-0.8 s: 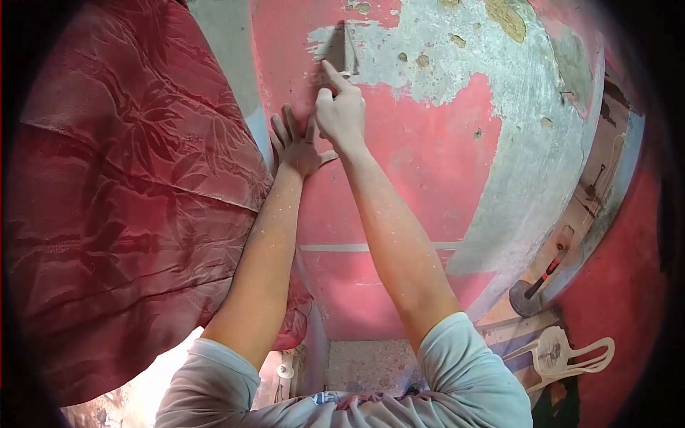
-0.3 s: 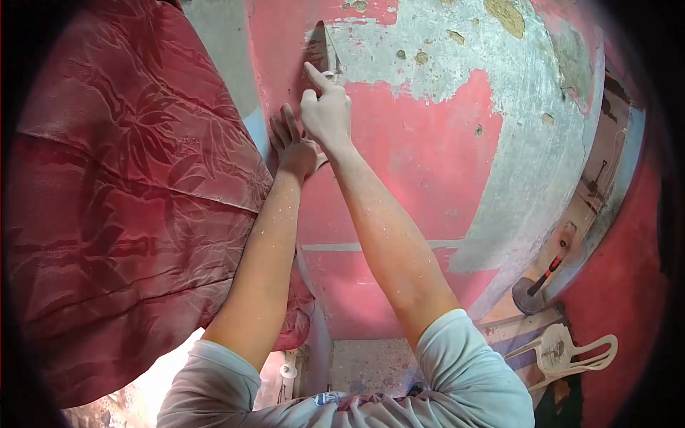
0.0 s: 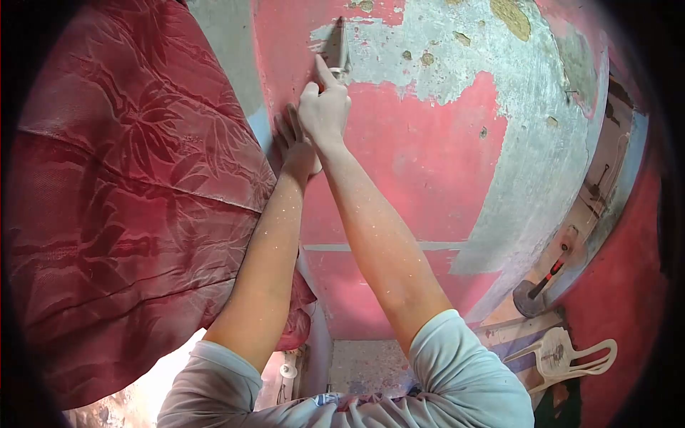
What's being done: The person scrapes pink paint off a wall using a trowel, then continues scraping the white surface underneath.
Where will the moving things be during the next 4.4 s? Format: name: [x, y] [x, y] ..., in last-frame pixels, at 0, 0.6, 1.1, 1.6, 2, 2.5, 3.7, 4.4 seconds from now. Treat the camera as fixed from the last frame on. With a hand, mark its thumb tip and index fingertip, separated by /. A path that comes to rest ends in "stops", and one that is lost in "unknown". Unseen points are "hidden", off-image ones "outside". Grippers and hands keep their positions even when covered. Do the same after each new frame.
metal trowel: [339, 50] [315, 54] [321, 52] [335, 51] [327, 54] [335, 54] [372, 53] [368, 53]
right hand: [312, 88]/[316, 62] [303, 93]/[302, 68] [307, 94]/[308, 69] [312, 92]/[313, 68] [314, 95]/[313, 68] [315, 97]/[312, 72] [347, 85]/[352, 60] [354, 92]/[351, 67]

